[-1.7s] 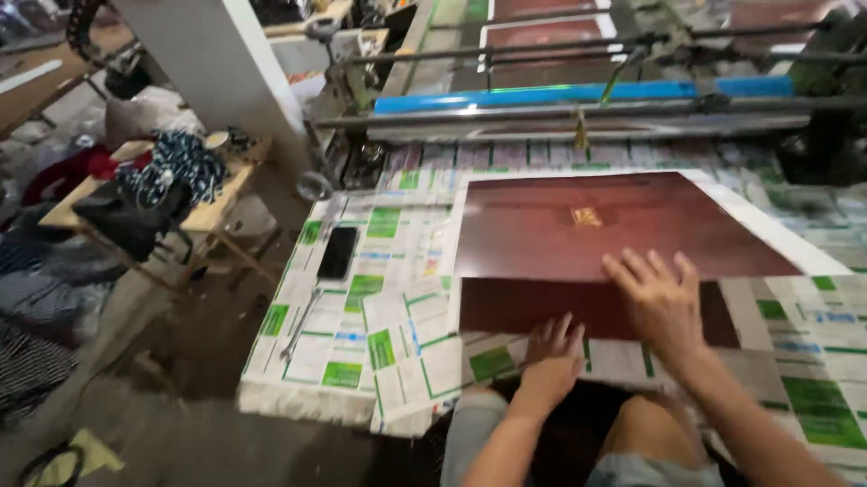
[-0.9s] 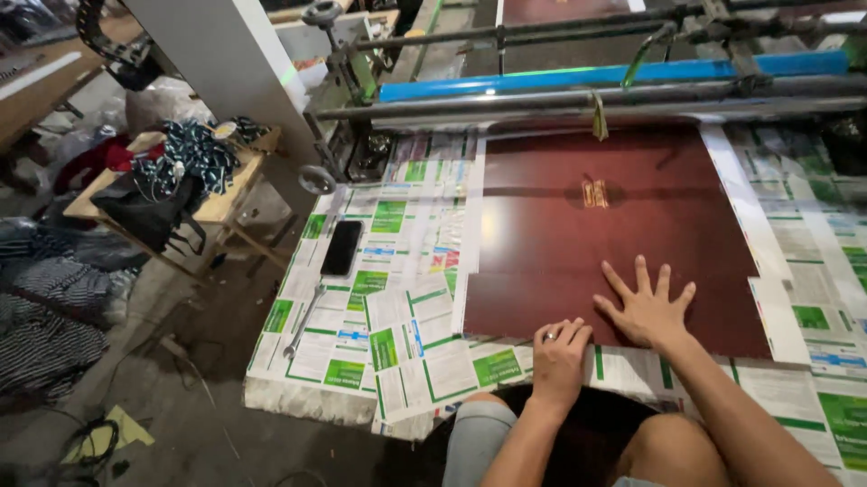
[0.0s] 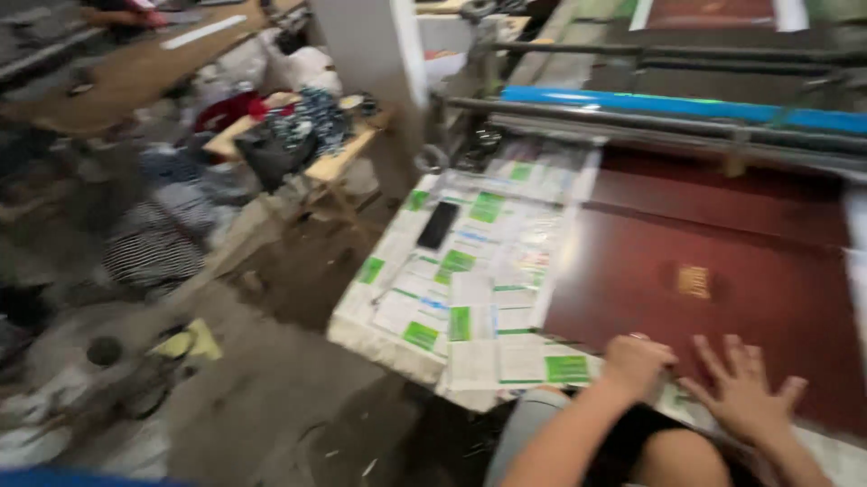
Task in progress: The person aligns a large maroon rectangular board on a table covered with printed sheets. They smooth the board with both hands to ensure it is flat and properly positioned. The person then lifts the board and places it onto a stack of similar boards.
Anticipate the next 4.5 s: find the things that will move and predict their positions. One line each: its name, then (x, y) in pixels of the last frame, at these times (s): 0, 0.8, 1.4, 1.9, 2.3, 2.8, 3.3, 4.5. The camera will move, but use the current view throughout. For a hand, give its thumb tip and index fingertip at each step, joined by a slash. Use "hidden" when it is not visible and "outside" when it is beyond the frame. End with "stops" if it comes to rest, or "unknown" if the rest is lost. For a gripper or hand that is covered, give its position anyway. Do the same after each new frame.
maroon printed sheet with gold logo: (694, 280) (689, 283) (687, 266) (699, 213) (694, 188) (725, 180) stops
maroon printed sheet with gold logo: hidden hidden hidden (721, 265) (721, 265) (721, 265) (720, 259) (704, 192)
left hand: (660, 364)/(666, 363) (671, 377)/(683, 363) (664, 375)/(663, 365) (664, 375)/(665, 346) (654, 367)/(656, 350) (663, 374)/(667, 361) (676, 395)/(683, 367) (653, 370)/(666, 352)
right hand: (677, 383)/(697, 333) (750, 358)/(735, 321) (695, 387)/(716, 351) (682, 330)/(708, 293) (675, 293)/(707, 261) (691, 409)/(704, 356) (749, 377)/(724, 334) (679, 298)/(703, 266)

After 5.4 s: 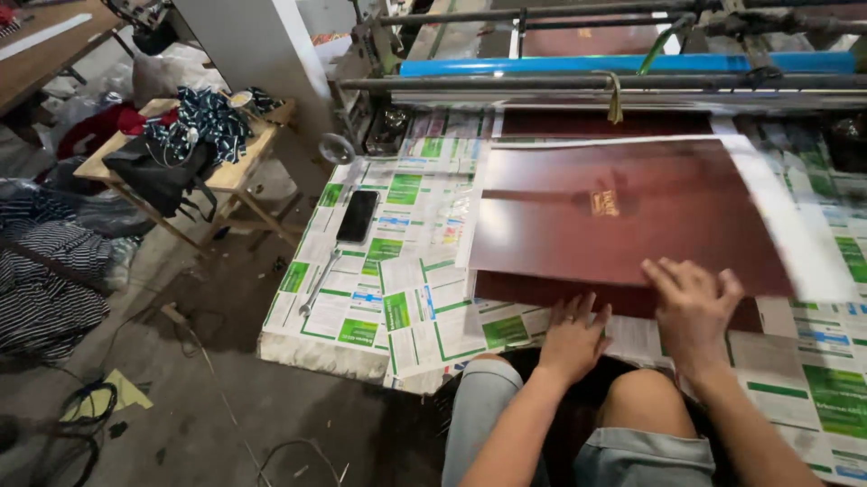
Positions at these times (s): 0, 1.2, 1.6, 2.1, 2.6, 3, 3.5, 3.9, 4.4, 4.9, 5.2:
maroon printed sheet with gold logo: (604, 203) (605, 159) (611, 128) (611, 128) (611, 128) hidden hidden hidden hidden hidden hidden
maroon printed sheet with gold logo: (596, 295) (596, 295) (596, 295) (602, 218) (615, 204) (613, 173) (602, 143) (604, 133) (604, 133) hidden hidden
maroon printed sheet with gold logo: hidden hidden hidden hidden hidden (598, 226) (598, 226) (598, 226) (603, 226) (608, 212) (614, 189)
left hand: (611, 339)/(607, 307) (606, 326)/(605, 301) (606, 315)/(611, 299) (618, 319)/(629, 302) (613, 329)/(615, 305) (611, 333)/(613, 306) (607, 332)/(609, 304) (599, 318)/(601, 297) (613, 318)/(623, 304) (612, 326)/(614, 311) (619, 333)/(613, 302)
right hand: (661, 284)/(649, 263) (604, 258)/(622, 223) (609, 271)/(627, 232) (686, 293)/(661, 267) (620, 322)/(630, 284) (612, 286)/(628, 248) (604, 241)/(622, 207) (602, 287)/(614, 248) (663, 302)/(639, 273) (624, 327)/(630, 289) (611, 300)/(625, 261)

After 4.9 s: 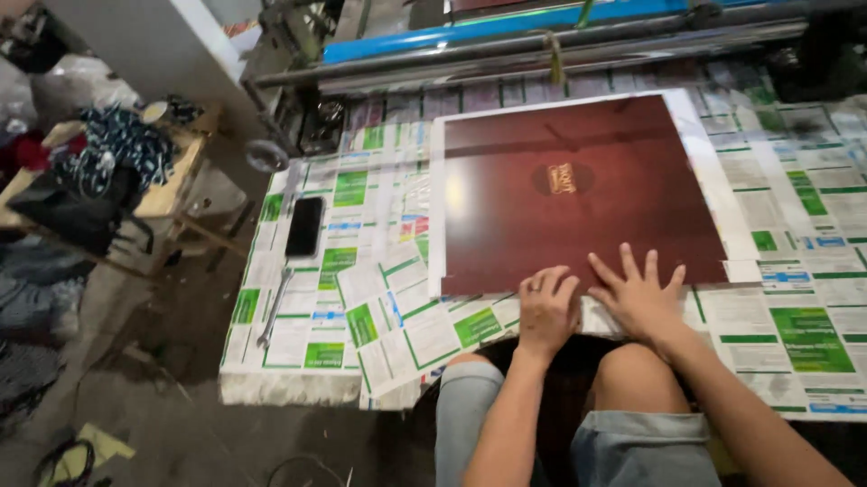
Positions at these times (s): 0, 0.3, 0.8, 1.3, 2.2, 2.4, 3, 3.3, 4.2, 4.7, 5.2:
maroon printed sheet with gold logo: (561, 179) (564, 153) (565, 105) (570, 92) hidden hidden hidden hidden hidden hidden hidden
maroon printed sheet with gold logo: hidden (564, 265) (564, 265) (565, 196) (576, 167) (576, 147) (559, 114) (563, 104) (563, 104) hidden hidden
maroon printed sheet with gold logo: hidden hidden hidden hidden hidden (591, 219) (591, 219) (591, 219) (569, 180) (569, 138) (559, 99)
left hand: (577, 298)/(578, 281) (585, 304)/(575, 272) (573, 296)/(571, 272) (574, 290)/(571, 269) (574, 303)/(574, 278) (575, 296)/(571, 269) (566, 294)/(565, 274) (569, 287)/(567, 270) (581, 313)/(578, 281) (576, 299)/(571, 266) (567, 292)/(566, 266)
right hand: (591, 294)/(593, 254) (575, 268)/(585, 225) (563, 215)/(581, 176) (605, 304)/(586, 269) (574, 284)/(584, 244) (573, 266)/(587, 223) (563, 221)/(578, 179) (572, 268)/(578, 221) (592, 290)/(599, 251) (582, 246)/(597, 204) (573, 227)/(589, 188)

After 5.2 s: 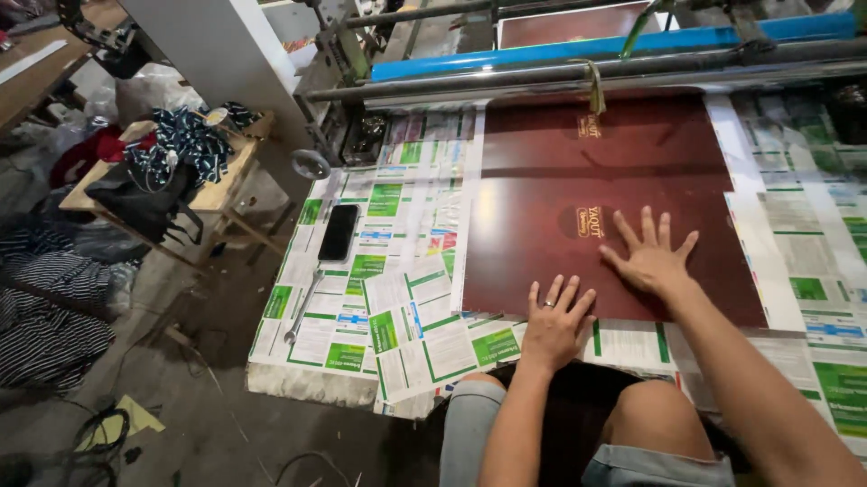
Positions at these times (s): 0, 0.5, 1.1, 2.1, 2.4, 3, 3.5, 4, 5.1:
maroon printed sheet with gold logo: (589, 227) (594, 221) (595, 200) (577, 138) (576, 118) (576, 118) hidden hidden hidden
maroon printed sheet with gold logo: hidden (584, 222) (584, 222) (584, 222) (584, 222) (587, 188) (582, 190) (582, 159) (588, 115)
maroon printed sheet with gold logo: hidden hidden hidden hidden hidden (595, 285) (595, 285) (595, 285) (594, 185)
left hand: (593, 319)/(593, 292) (581, 316)/(601, 292) (584, 322)/(591, 304) (584, 315)/(580, 291) (586, 308)/(585, 287) (589, 313)/(591, 295) (580, 313)/(584, 297) (573, 318)/(582, 296) (581, 319)/(601, 297)
right hand: (602, 252)/(621, 213) (656, 300)/(628, 269) (629, 302)/(626, 281) (605, 238)/(616, 200) (604, 312)/(606, 260) (644, 278)/(627, 255) (604, 308)/(615, 267) (590, 269)/(610, 226) (648, 266)/(632, 242)

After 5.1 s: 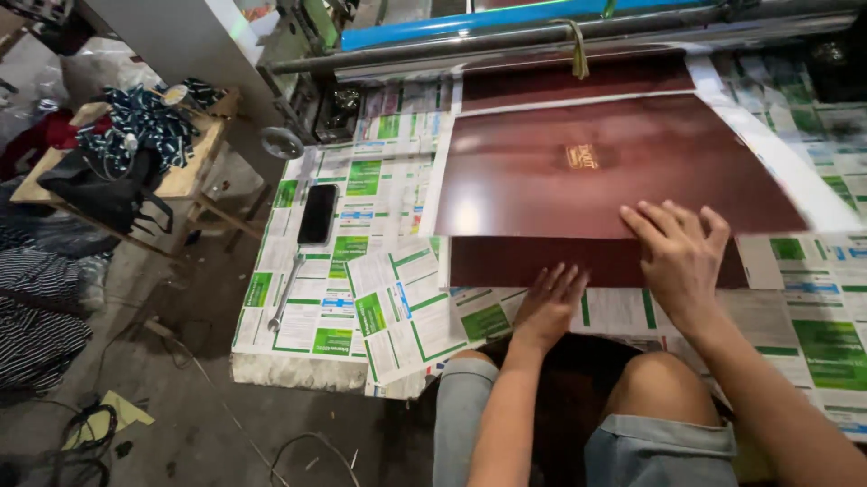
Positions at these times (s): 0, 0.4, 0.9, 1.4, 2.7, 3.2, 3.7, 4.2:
maroon printed sheet with gold logo: (583, 157) (576, 169) (572, 124) (567, 97) outside hidden hidden hidden
maroon printed sheet with gold logo: (589, 261) (589, 261) (589, 261) (589, 261) (582, 168) (572, 150) (568, 112) (586, 93)
left hand: (569, 295)/(589, 272) (567, 292)/(578, 270) (565, 289)/(575, 268) (563, 288)/(573, 268) (570, 296)/(581, 275) (570, 293)/(579, 270) (567, 292)/(571, 264) (575, 287)/(570, 255)
right hand: (637, 240)/(621, 215) (594, 297)/(606, 246) (583, 244)/(600, 200) (570, 207)/(593, 166) (605, 285)/(610, 243) (591, 269)/(606, 223) (574, 227)/(594, 184) (587, 295)/(590, 246)

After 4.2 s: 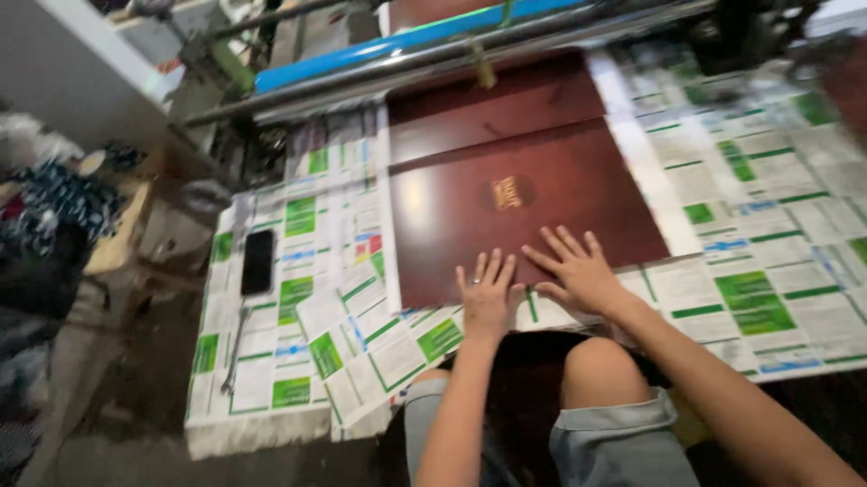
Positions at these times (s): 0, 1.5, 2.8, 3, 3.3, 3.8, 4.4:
maroon printed sheet with gold logo: (507, 193) (477, 142) (470, 89) hidden hidden hidden hidden
maroon printed sheet with gold logo: hidden (511, 251) (491, 175) (491, 177) (486, 158) (472, 130) (490, 114)
left hand: (523, 284)/(512, 255) (514, 293)/(514, 265) (548, 312)/(534, 272) (545, 310)/(532, 274) (544, 309)/(533, 273) (535, 304)/(530, 271) (520, 292)/(519, 272)
right hand: (537, 289)/(528, 243) (513, 241)/(521, 200) (543, 266)/(532, 235) (538, 279)/(535, 241) (530, 258)/(529, 218) (511, 227)/(514, 185) (537, 289)/(531, 240)

